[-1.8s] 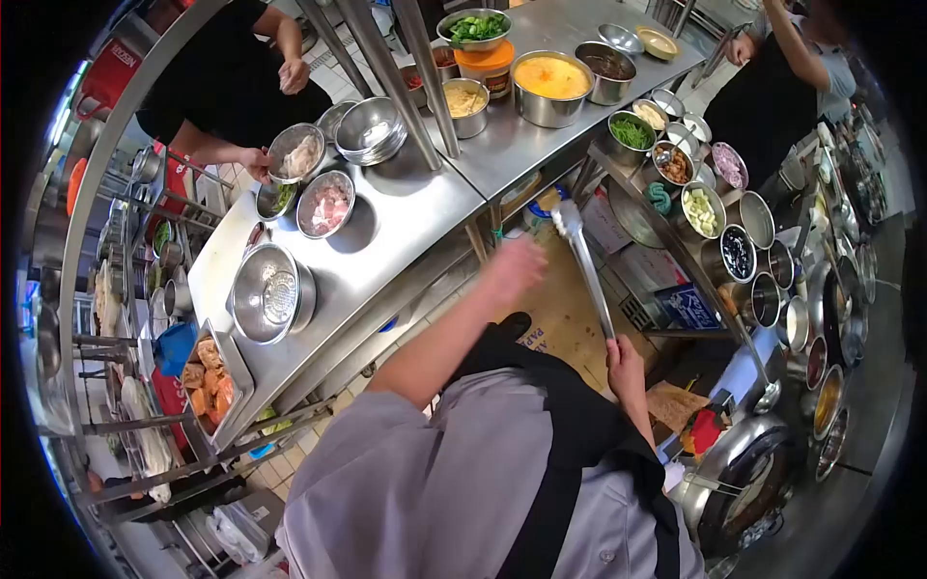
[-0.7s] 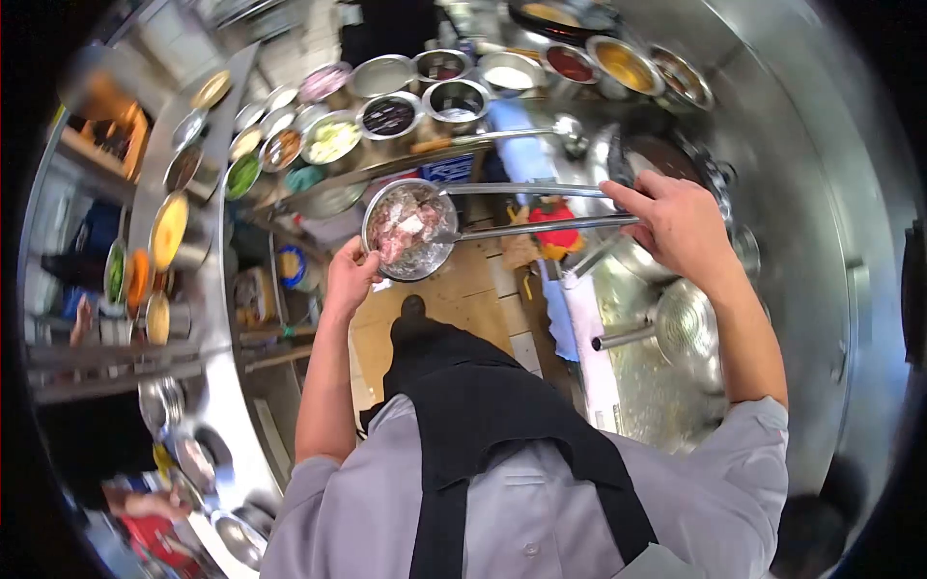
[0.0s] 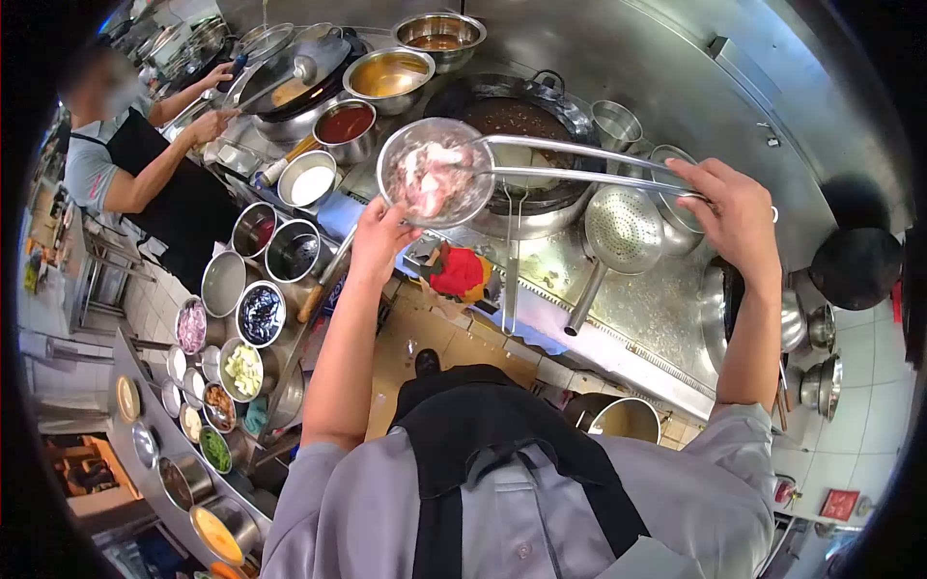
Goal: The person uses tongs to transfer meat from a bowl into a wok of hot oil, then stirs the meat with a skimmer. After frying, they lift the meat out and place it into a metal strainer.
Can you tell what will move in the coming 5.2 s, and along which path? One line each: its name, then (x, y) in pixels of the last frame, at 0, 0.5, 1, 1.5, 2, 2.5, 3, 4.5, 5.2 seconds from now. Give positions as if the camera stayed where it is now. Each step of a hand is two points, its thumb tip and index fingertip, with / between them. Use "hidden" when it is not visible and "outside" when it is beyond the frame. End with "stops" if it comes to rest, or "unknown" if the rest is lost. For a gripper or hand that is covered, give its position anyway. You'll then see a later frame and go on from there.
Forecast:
long metal tongs: (579, 162) (590, 82) (556, 118) (524, 109) (567, 52) (555, 121) (551, 85) (528, 114) (419, 145)
small steel meat bowl: (436, 174) (433, 129) (415, 135) (427, 144) (421, 141) (371, 178) (359, 176) (369, 196) (353, 181)
left hand: (404, 203)/(408, 198) (414, 155)/(418, 153) (405, 160)/(407, 155) (419, 164)/(420, 161) (411, 165)/(409, 165) (356, 205)/(357, 204) (355, 204)/(358, 202) (354, 214)/(357, 213) (345, 210)/(339, 220)
right hand: (688, 200)/(680, 166) (707, 156)/(702, 114) (655, 170)/(649, 123) (630, 133)/(614, 99) (668, 109)/(665, 76) (595, 151)/(603, 138) (643, 131)/(643, 97) (578, 136)/(583, 121) (521, 150)/(500, 114)

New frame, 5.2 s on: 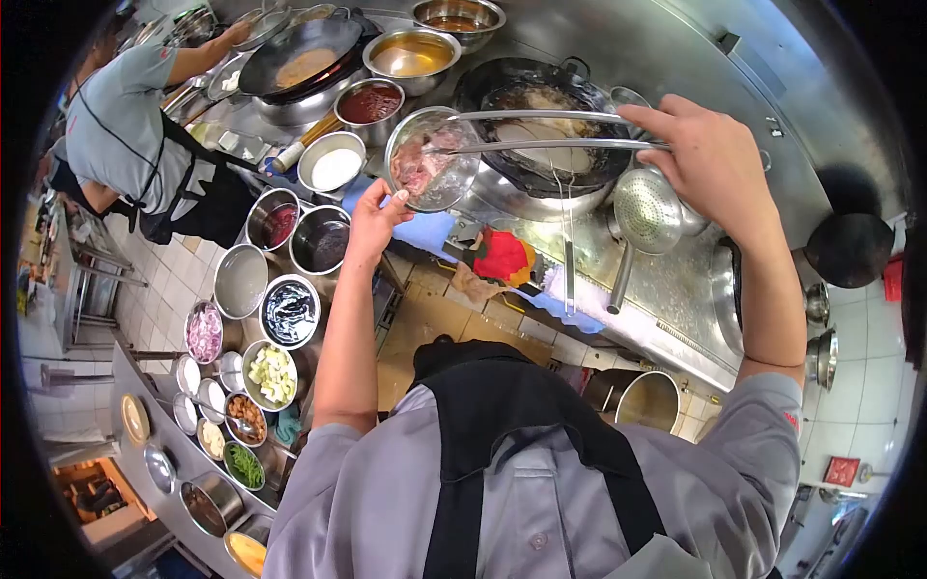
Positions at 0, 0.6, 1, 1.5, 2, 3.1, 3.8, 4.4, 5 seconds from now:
long metal tongs: (550, 130) (582, 144) (597, 91) (560, 81) (508, 149) (573, 130) (550, 104) (574, 93) (501, 130)
small steel meat bowl: (433, 159) (468, 164) (450, 164) (417, 175) (423, 161) (424, 147) (429, 146) (405, 190) (387, 164)
left hand: (407, 192)/(400, 203) (431, 189)/(429, 195) (424, 188)/(421, 195) (395, 199)/(392, 208) (403, 198)/(405, 198) (402, 177)/(403, 182) (411, 177)/(411, 184) (381, 208)/(377, 215) (378, 198)/(375, 208)
right hand: (656, 152)/(641, 117) (678, 169)/(665, 135) (705, 141)/(696, 109) (614, 111)/(622, 92) (610, 155)/(596, 124) (671, 176)/(666, 144) (663, 148)/(653, 113) (634, 130)/(639, 111) (598, 153)/(591, 119)

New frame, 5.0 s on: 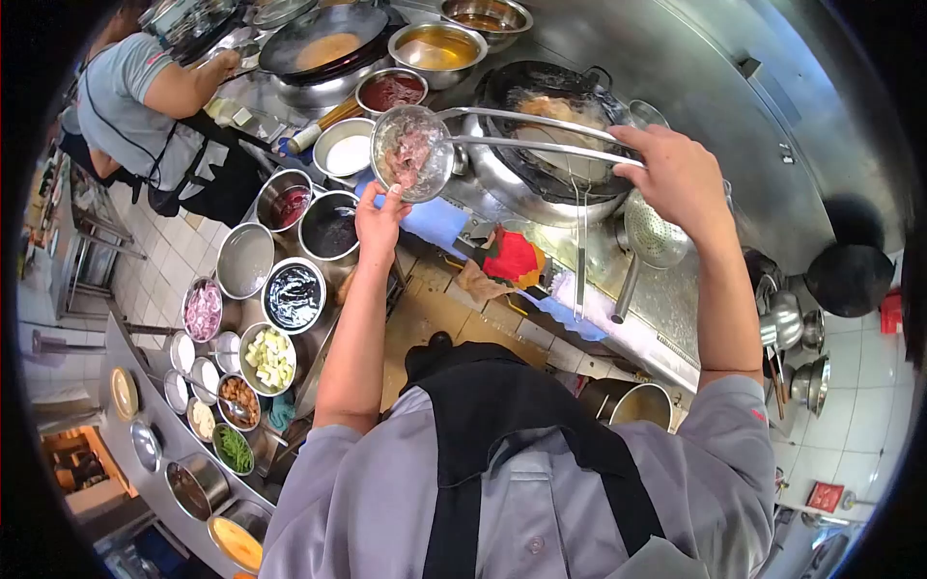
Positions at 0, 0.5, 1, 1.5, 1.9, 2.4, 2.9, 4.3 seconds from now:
long metal tongs: (536, 132) (600, 108) (616, 97) (646, 82) (578, 156) (653, 126) (651, 128) (545, 135)
small steel meat bowl: (411, 153) (437, 144) (424, 174) (427, 154) (476, 151) (476, 154) (460, 166) (411, 155)
left hand: (398, 187)/(395, 197) (423, 177)/(419, 187) (402, 192)/(401, 200) (400, 186)/(398, 196) (447, 178)/(438, 186) (448, 176)/(444, 186) (432, 185)/(426, 193) (392, 185)/(388, 194)
right hand: (628, 165)/(625, 132) (684, 172)/(684, 145) (656, 126)/(662, 118) (714, 135)/(714, 112) (658, 186)/(653, 157) (725, 189)/(727, 165) (690, 170)/(693, 156) (630, 161)/(628, 128)

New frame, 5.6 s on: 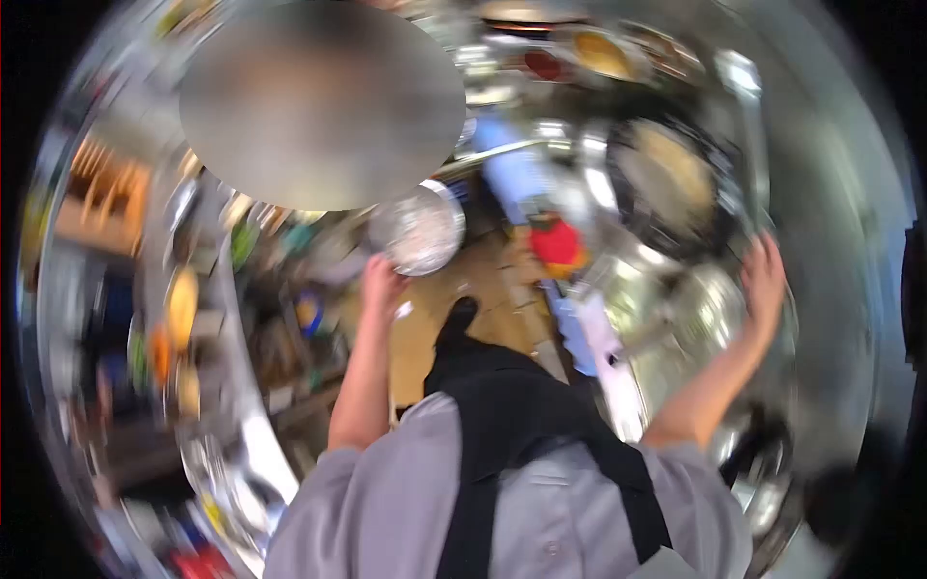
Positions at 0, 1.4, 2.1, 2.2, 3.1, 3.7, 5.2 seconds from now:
long metal tongs: (753, 152) (774, 305) (715, 432) (693, 454) (565, 488) (559, 461) hidden
brown cloth: hidden hidden hidden hidden (484, 264) (523, 262) (523, 262)
left hand: (395, 261)/(393, 256) (269, 391)/(273, 386) (487, 250)/(486, 248) (496, 248)/(495, 241) (432, 283)/(426, 279) (399, 291)/(394, 285) (368, 282)/(367, 285)
right hand: (759, 238)/(761, 232) (772, 362)/(779, 359) (688, 473)/(698, 472) (654, 490)/(667, 493) (515, 501)/(529, 512) (535, 482)/(540, 488) (542, 340)/(552, 346)

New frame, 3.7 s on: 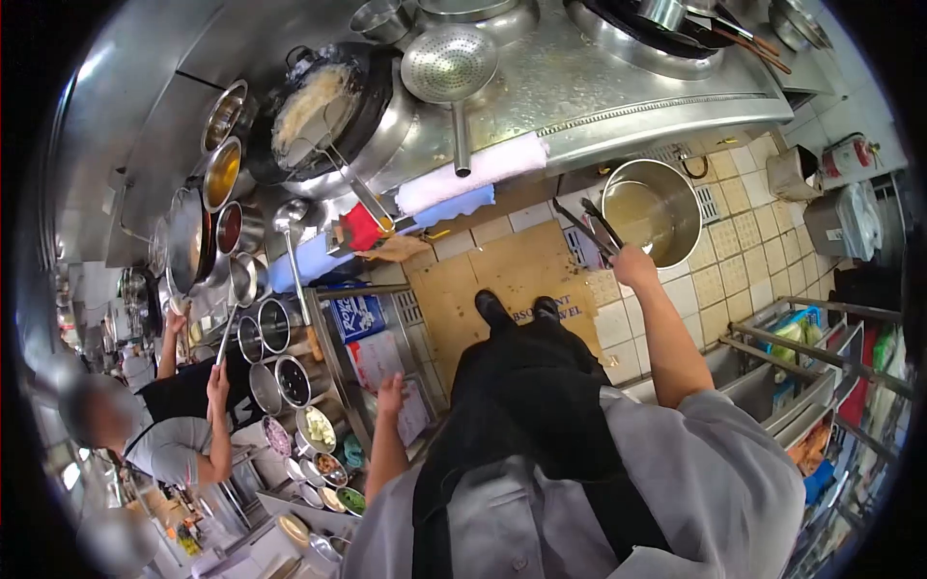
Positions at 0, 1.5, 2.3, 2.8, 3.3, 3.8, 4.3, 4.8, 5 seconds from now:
wire mesh skimmer: (324, 148) (324, 148) (293, 127) (311, 106) (309, 102) (291, 126) (278, 136) (304, 127) (307, 134)
left hand: (398, 375)/(398, 376) (404, 397)/(409, 398) (399, 381)/(403, 382) (418, 364)/(421, 364) (419, 373)/(422, 373) (412, 367)/(415, 368) (414, 366)/(418, 368) (430, 375)/(433, 376) (433, 369)/(437, 371)
right hand: (610, 260)/(622, 253) (402, 261)/(410, 250) (310, 129)/(315, 127) (341, 49)/(340, 52) (351, 43)/(354, 45) (332, 80)/(335, 79) (329, 107)/(332, 108) (399, 156)/(385, 135) (384, 181)/(376, 156)

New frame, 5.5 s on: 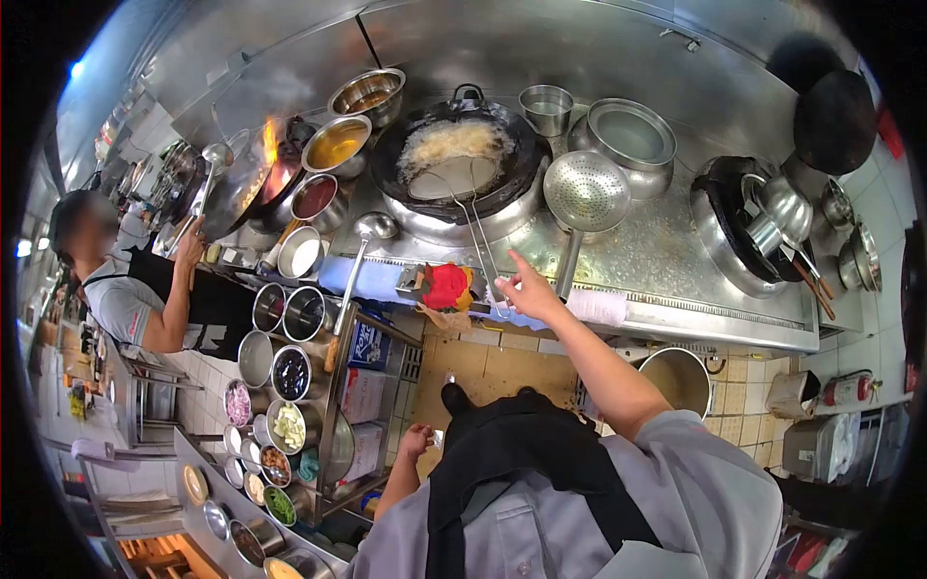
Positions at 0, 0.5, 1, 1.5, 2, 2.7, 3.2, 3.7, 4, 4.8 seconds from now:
wire mesh skimmer: (461, 188) (460, 175) (478, 143) (434, 168) (449, 145) (447, 151) (443, 168) (449, 168) (430, 168) (490, 136)
batch of fried meat pieces: (446, 190) (446, 190) (446, 190) (402, 180) (423, 169) (422, 174) (416, 182) (416, 179) (397, 176) (447, 132)
left hand: (429, 426)/(430, 429) (429, 427)/(430, 429) (417, 451)/(419, 453) (406, 451)/(408, 453) (404, 450)/(405, 452) (396, 448)/(398, 449) (398, 447)/(400, 447) (395, 436)/(397, 435) (399, 432)/(401, 433) (404, 430)/(407, 432)
right hand: (499, 286)/(514, 255) (508, 257)/(505, 233) (577, 163)/(563, 160) (524, 195)/(519, 195) (548, 179)/(548, 184) (547, 182)/(540, 185) (553, 188)/(544, 189) (539, 193)/(541, 198) (508, 204)/(511, 208) (592, 225)/(582, 222)

